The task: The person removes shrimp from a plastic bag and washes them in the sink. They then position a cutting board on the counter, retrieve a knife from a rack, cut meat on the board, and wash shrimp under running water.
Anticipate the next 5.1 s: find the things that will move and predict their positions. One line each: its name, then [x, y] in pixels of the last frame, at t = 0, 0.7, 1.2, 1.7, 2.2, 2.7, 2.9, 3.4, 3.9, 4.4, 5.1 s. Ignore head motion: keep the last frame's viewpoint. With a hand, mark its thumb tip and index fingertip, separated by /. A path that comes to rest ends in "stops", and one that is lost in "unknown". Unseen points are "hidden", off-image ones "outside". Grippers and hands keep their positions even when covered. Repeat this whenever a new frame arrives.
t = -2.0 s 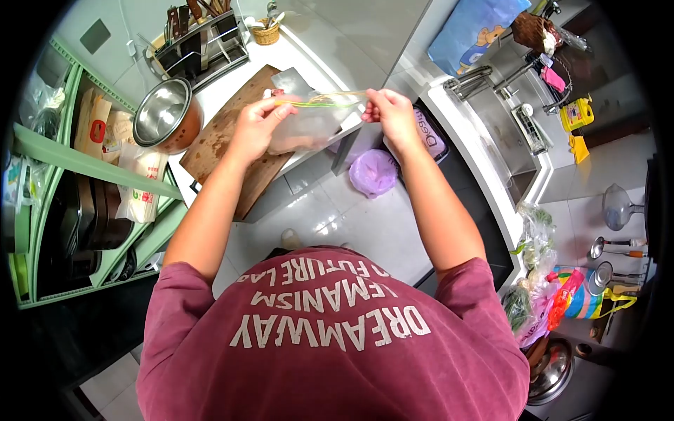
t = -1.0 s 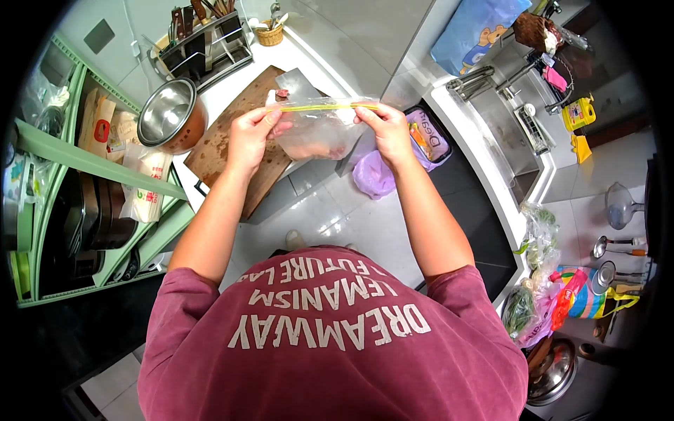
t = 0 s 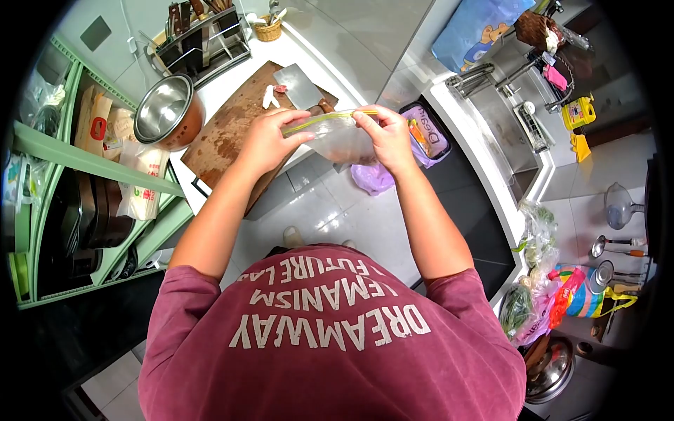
clear zip bag with meat: [337, 138] [338, 144] [334, 153] [324, 145] [323, 139] [459, 198] [509, 250] [535, 328] [535, 361] [525, 366] [540, 351]
left hand: [310, 131]/[308, 119] [327, 128]/[325, 124] [332, 133]/[329, 128] [307, 131]/[308, 127] [320, 124]/[319, 120] [432, 164]/[431, 158] [490, 203]/[491, 196] [534, 288]/[533, 285] [540, 346]/[537, 346] [517, 353]/[513, 354] [550, 273]/[549, 273]
right hand: [355, 116]/[353, 113] [345, 127]/[344, 123] [341, 132]/[341, 127] [350, 123]/[350, 119] [335, 132]/[333, 124] [460, 198]/[462, 197] [503, 248]/[503, 247] [524, 331]/[522, 331] [530, 378]/[527, 379] [526, 377]/[528, 377] [554, 301]/[551, 305]

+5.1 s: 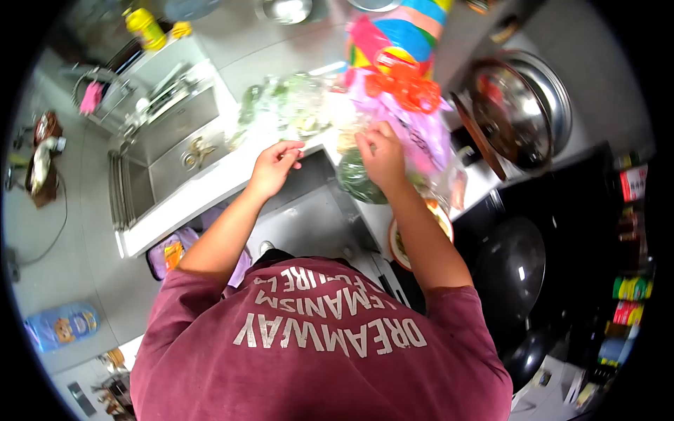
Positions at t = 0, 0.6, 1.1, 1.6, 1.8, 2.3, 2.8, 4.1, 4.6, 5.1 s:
bunch of raw shrimp: [199, 151] [199, 151] [199, 151] [199, 151] [199, 151] [199, 151] [199, 151] [175, 147] [166, 143] [170, 139]
left hand: [297, 150]/[303, 145] [116, 209]/[117, 203] [126, 136]/[125, 134] [138, 124]/[137, 121] [147, 127]/[155, 126] [154, 138]/[161, 138] [156, 160]/[163, 166] [159, 137]/[162, 138] [153, 135]/[154, 136] [155, 131]/[159, 133]
right hand: [358, 138]/[367, 144] [168, 173]/[164, 162] [161, 135]/[163, 131] [159, 123]/[162, 125] [151, 126]/[152, 131] [151, 138]/[153, 138] [202, 147]/[205, 148] [162, 133]/[164, 134] [156, 129]/[160, 130] [160, 137]/[163, 137]

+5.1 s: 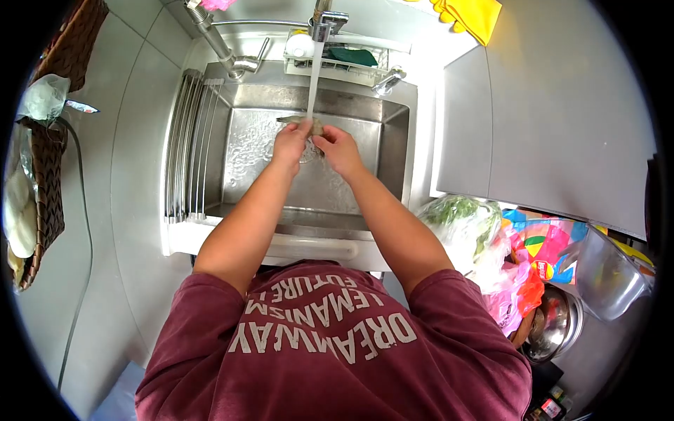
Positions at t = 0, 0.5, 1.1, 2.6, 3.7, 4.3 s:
bunch of raw shrimp: [311, 129] [299, 130] [316, 122] [320, 137] [281, 125] [306, 135]
left hand: [308, 120]/[309, 123] [298, 117]/[306, 121] [290, 121]/[293, 121] [320, 122]/[324, 111] [278, 128]/[283, 129] [296, 137]/[298, 129]
right hand: [315, 138]/[314, 135] [305, 140]/[305, 143] [317, 124]/[314, 131] [317, 122]/[317, 118] [309, 110]/[314, 119] [304, 120]/[302, 126]

